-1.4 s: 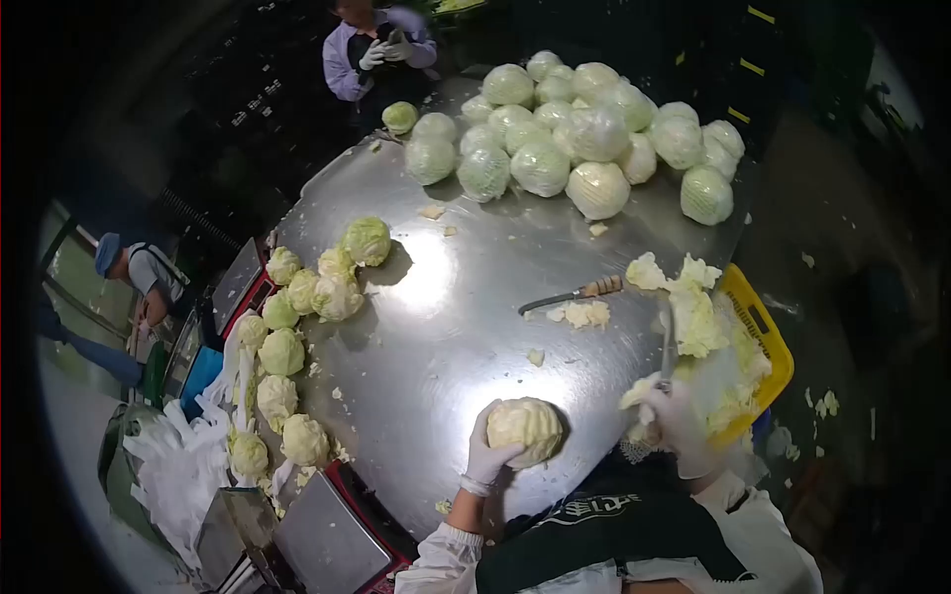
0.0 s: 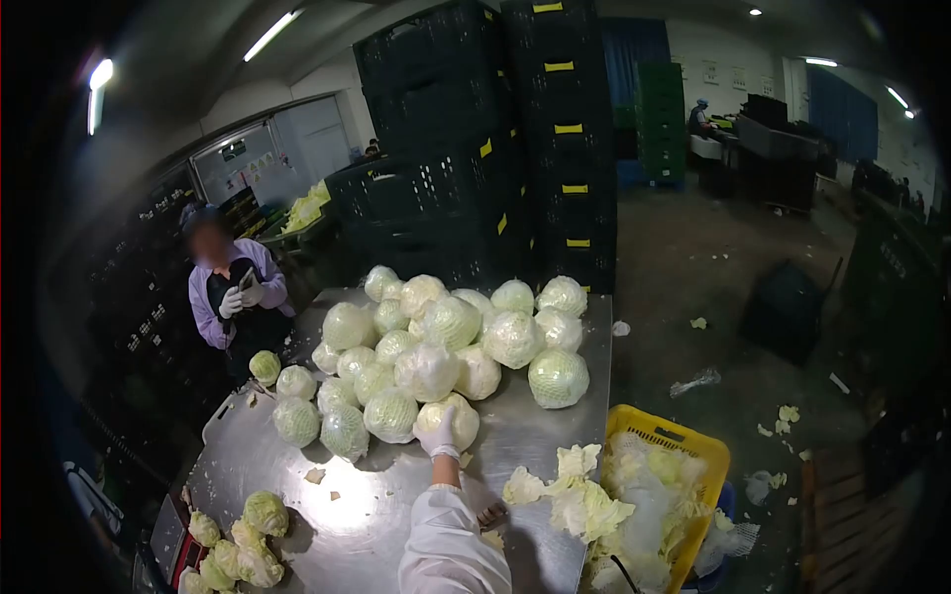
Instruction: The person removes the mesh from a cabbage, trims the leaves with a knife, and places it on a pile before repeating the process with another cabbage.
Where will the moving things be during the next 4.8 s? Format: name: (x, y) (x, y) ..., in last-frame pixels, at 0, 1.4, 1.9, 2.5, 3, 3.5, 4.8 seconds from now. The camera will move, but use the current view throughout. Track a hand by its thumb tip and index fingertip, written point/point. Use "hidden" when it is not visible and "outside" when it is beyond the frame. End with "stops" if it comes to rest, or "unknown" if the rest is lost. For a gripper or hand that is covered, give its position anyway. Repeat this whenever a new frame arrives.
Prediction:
curved trimming knife: (626, 575) outside outside outside outside outside hidden
pale yellow cabbage: (447, 423) outside outside outside outside outside outside
white foam mesh wrap: (447, 423) outside outside outside outside outside outside
left hand: (452, 406)/(414, 415) outside outside outside outside outside outside
right hand: outside/(635, 589) outside outside outside outside outside outside

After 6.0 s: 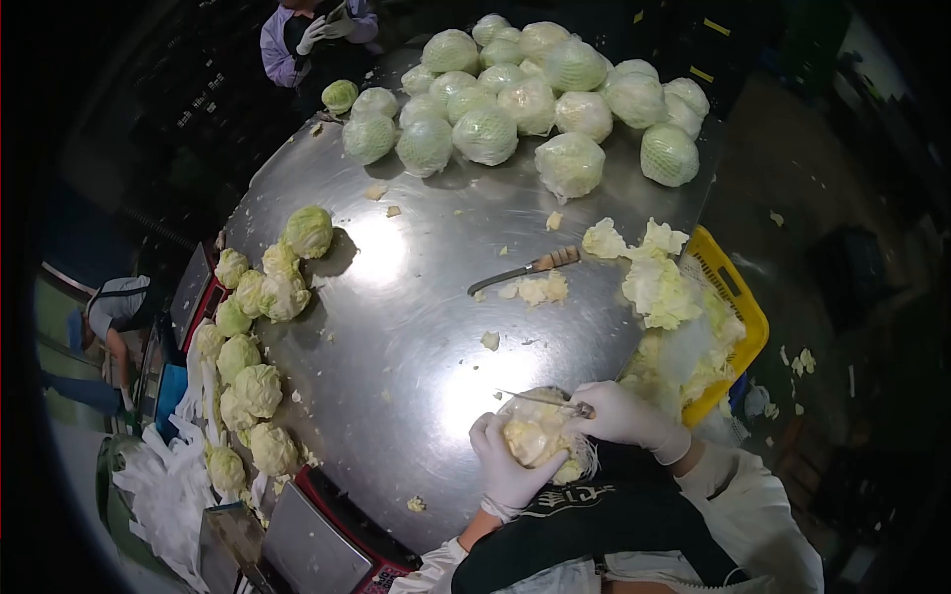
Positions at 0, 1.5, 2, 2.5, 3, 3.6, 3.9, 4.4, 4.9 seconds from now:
curved trimming knife: (553, 404) (771, 334) (564, 404) (545, 416) (545, 416) (545, 416) (533, 423) (533, 398) (532, 396)
pale yellow cabbage: (542, 432) (487, 450) (510, 420) (525, 422) (543, 425) (503, 435) (511, 430) (518, 422) (509, 424)
white foam mesh wrap: (572, 438) (682, 361) stops
left hand: (563, 453)/(506, 413) (503, 486)/(454, 418) (518, 459)/(473, 403) (533, 427)/(482, 397) (553, 439)/(510, 401) (505, 449)/(457, 411) (516, 438)/(474, 410) (535, 433)/(491, 405) (505, 430)/(471, 415)
right hand: (569, 421)/(580, 413) (740, 349)/(740, 349) (582, 419)/(581, 390) (571, 428)/(559, 387) (573, 360)/(573, 356) (555, 431)/(554, 396) (553, 442)/(553, 397) (557, 414)/(553, 376) (570, 409)/(595, 350)

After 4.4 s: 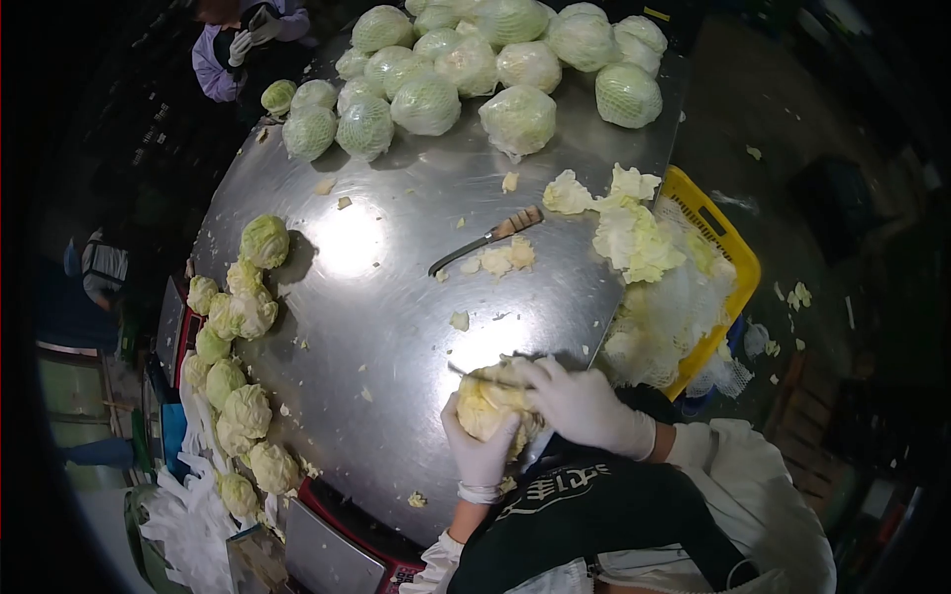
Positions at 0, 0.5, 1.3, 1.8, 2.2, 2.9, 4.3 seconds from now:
curved trimming knife: (505, 383) (504, 381) (503, 377) (522, 376) (535, 374) hidden (477, 437)
pale yellow cabbage: (496, 408) (488, 410) (489, 413) (470, 420) (486, 423) (473, 436) (477, 446)
left hand: (516, 418)/(466, 393) (484, 419)/(449, 405) (484, 419)/(451, 405) (455, 433)/(413, 415) (505, 444)/(457, 409) (486, 452)/(435, 425) (518, 468)/(469, 434)
right hand: (534, 396)/(523, 356) (546, 390)/(565, 322) (522, 400)/(515, 345) (527, 398)/(520, 347) (525, 396)/(520, 379) (512, 445)/(487, 397) (502, 450)/(492, 415)

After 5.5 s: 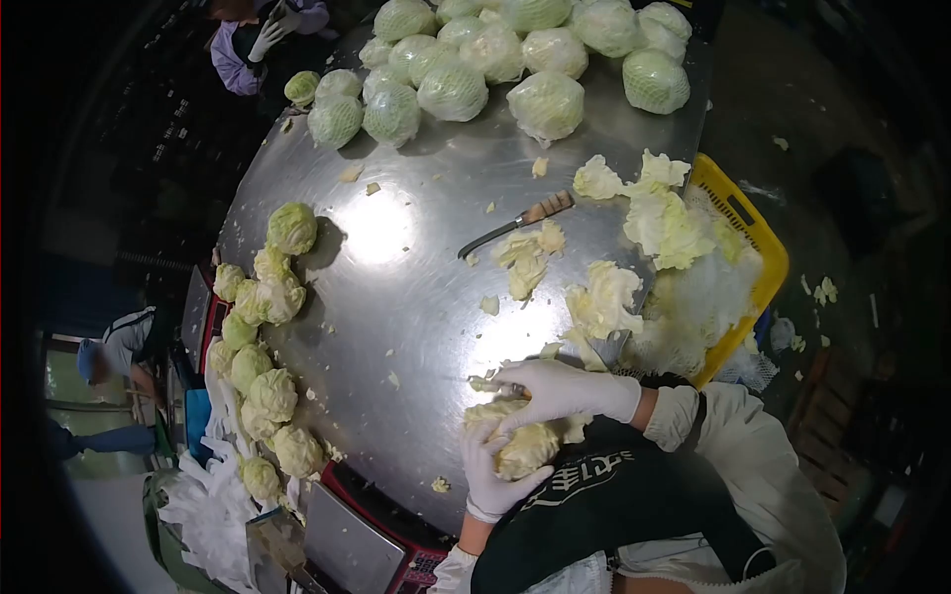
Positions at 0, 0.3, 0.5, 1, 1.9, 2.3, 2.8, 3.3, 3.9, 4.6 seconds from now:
curved trimming knife: (508, 386) (517, 352) (517, 341) (513, 363) (504, 407) (557, 330) (518, 397) (570, 299) (527, 324) (479, 381)
pale yellow cabbage: (513, 437) (493, 437) (469, 426) (458, 423) (509, 407) (500, 411) (502, 419) (493, 398) (496, 404) (475, 425)
left hand: (540, 466)/(503, 435) (502, 463)/(466, 432) (490, 461)/(444, 421) (437, 433)/(429, 408) (462, 413)/(504, 398) (453, 409)/(504, 394) (538, 436)/(484, 390) (526, 424)/(465, 382) (524, 426)/(455, 387) (504, 459)/(441, 414)
right hand: (507, 415)/(500, 380) (539, 363)/(542, 353) (535, 377)/(528, 335) (561, 340)/(566, 304) (532, 441)/(514, 383) (553, 368)/(547, 352) (510, 408)/(497, 385) (560, 342)/(561, 297) (517, 383)/(518, 351) (498, 412)/(487, 378)

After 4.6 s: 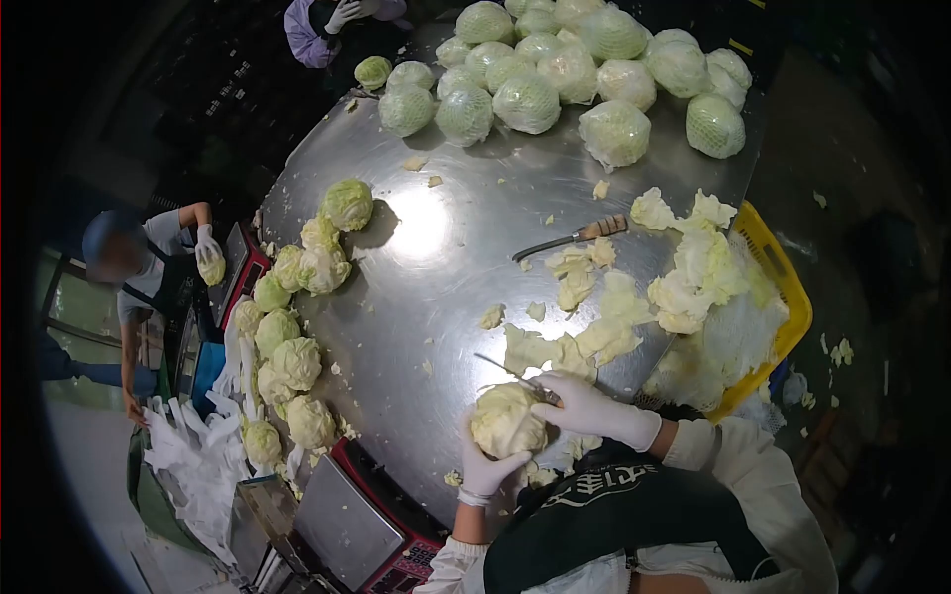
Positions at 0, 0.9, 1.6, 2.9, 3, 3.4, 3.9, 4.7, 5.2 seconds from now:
curved trimming knife: (520, 379) (565, 368) (594, 314) (555, 377) (576, 375) (640, 367) (628, 326) (583, 372) (602, 382)
pale yellow cabbage: (508, 420) (540, 400) (571, 403) (522, 423) (509, 426) (520, 424) (540, 426) (545, 442) (512, 432)
left hand: (531, 456)/(476, 405) (555, 428)/(500, 385) (589, 430)/(546, 391) (551, 444)/(493, 405) (528, 446)/(479, 407) (482, 430)/(522, 405) (496, 414)/(553, 401) (530, 449)/(552, 414) (552, 441)/(537, 395)
right hand: (534, 411)/(528, 377) (583, 395)/(578, 369) (606, 339)/(598, 315) (559, 387)/(559, 372) (601, 358)/(600, 354) (619, 390)/(625, 338) (622, 356)/(626, 328) (592, 412)/(585, 379) (582, 414)/(585, 371)

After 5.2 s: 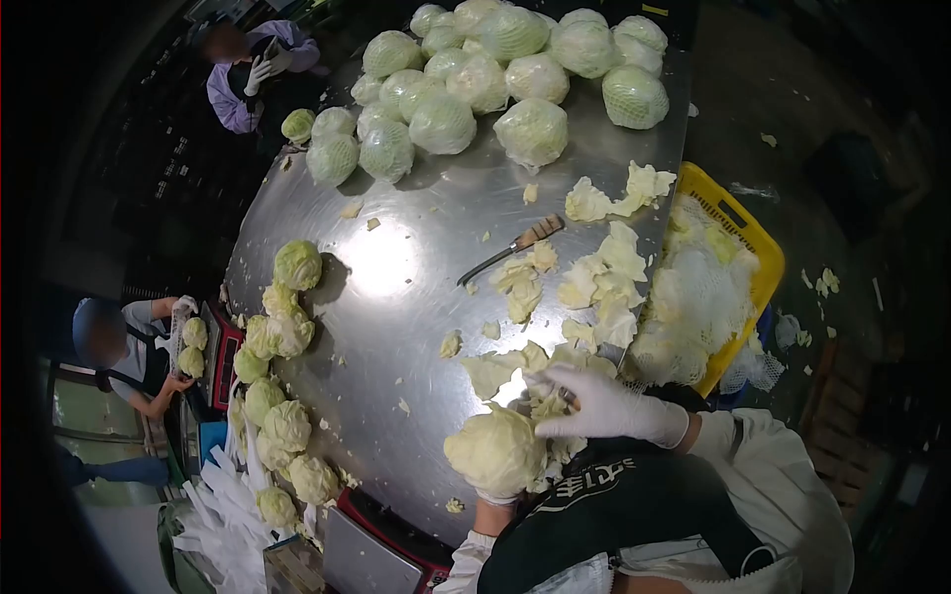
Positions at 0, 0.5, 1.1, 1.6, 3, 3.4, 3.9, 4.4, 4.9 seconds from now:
curved trimming knife: (556, 392) (564, 381) (565, 387) (596, 402) (596, 392) (592, 405) (563, 407) (569, 401) (561, 389)
pale yellow cabbage: (495, 451) (487, 449) (377, 432) (312, 444) stops
wrapped pale green cabbage: (532, 132) (532, 132) (532, 132) (532, 132) (528, 401) (519, 414) (532, 412) (536, 409) (537, 406)
left hand: (529, 455)/(507, 413) (553, 459)/(524, 416) (343, 447)/(367, 417) (379, 327)/(382, 314) (512, 452)/(494, 389) (539, 429)/(472, 401) (548, 430)/(489, 404) (549, 421)/(496, 398) (547, 419)/(500, 395)
right hand: (542, 428)/(538, 384) (549, 420)/(543, 378) (568, 428)/(561, 419) (593, 431)/(584, 422) (599, 407)/(598, 395) (597, 424)/(593, 404) (601, 424)/(600, 406) (609, 416)/(607, 403) (598, 410)/(600, 398)

